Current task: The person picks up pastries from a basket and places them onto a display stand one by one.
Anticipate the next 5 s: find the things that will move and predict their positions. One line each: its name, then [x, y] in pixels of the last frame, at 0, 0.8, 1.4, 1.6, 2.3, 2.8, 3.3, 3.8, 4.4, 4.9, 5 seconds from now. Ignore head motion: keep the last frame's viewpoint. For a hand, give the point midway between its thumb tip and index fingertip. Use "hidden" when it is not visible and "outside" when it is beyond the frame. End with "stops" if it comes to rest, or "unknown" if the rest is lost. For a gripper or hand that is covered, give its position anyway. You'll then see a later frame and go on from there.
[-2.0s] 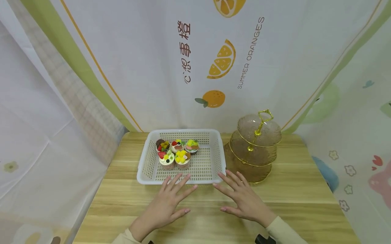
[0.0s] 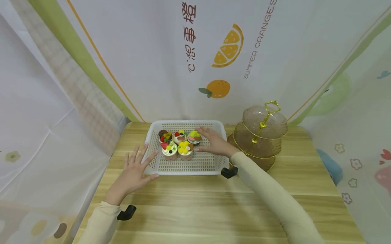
cupcake with yellow, pink and green topping: [195, 137] [194, 136] [196, 136] [199, 132] [224, 140] [272, 124] [268, 125] [268, 126] [271, 129] stops
right hand: [193, 140] [192, 137] [195, 137] [196, 134] [221, 140] [268, 125] [266, 125] [267, 127] [272, 137] [213, 138] [204, 132]

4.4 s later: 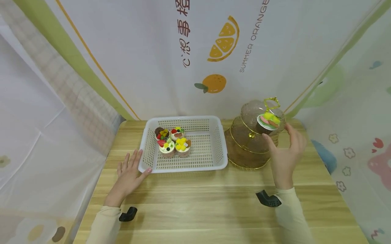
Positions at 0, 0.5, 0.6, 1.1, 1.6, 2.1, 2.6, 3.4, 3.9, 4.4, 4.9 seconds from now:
cream cupcake with berries and brown wafer: [177, 133] [177, 133] [177, 133] [177, 133] [177, 133] [177, 133] [177, 133] [182, 127] [187, 123] [219, 140] [252, 143]
right hand: [269, 131] [211, 134] [201, 129] [186, 123] [179, 132] [178, 134] [176, 134] [180, 128] [188, 125] [220, 141] [254, 146]

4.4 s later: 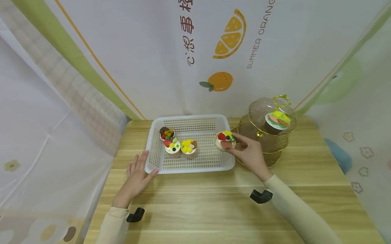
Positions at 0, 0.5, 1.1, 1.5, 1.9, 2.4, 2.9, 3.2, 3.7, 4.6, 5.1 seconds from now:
cream cupcake with berries and brown wafer: [225, 140] [261, 144] [258, 137] stops
chocolate cupcake with cookie and fruit: [167, 134] [167, 134] [167, 134] [167, 134] [167, 134] [167, 134] [167, 134] [167, 134] [167, 134] [167, 134] [175, 125]
right hand: [226, 142] [262, 146] [259, 140] [258, 140] [258, 141] [259, 152] [204, 132] [181, 121] [172, 128] [166, 135] [172, 126]

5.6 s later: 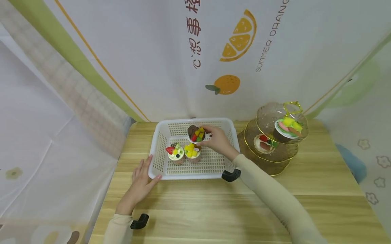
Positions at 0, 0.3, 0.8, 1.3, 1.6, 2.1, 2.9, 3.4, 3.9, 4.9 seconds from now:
chocolate cupcake with cookie and fruit: [196, 134] [212, 146] [271, 162] [292, 147] [289, 145] [288, 144] [284, 145] stops
right hand: [195, 136] [212, 147] [270, 163] [292, 147] [288, 142] [284, 143] [290, 143] [258, 169] [200, 143] [190, 151]

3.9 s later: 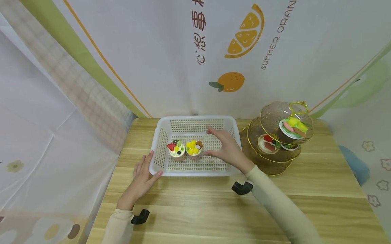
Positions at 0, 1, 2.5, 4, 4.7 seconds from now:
cupcake with yellow mango cubes: [194, 148] [195, 148] [265, 178] [259, 160] [258, 156]
right hand: [202, 141] [191, 148] [262, 180] [256, 163] [258, 154]

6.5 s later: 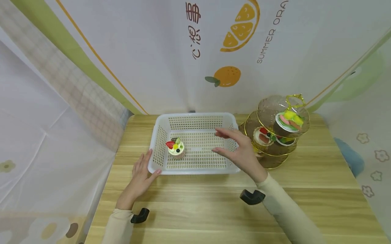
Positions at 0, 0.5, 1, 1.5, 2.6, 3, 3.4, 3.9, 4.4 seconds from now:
cream cupcake with strawberry and blueberry: [176, 148] [176, 148] [176, 148] [176, 147] [208, 141] [247, 160] [276, 172] [289, 165] [287, 161]
right hand: [211, 141] [174, 135] [175, 143] [175, 148] [208, 142] [248, 162] [276, 177] [287, 171] [283, 166]

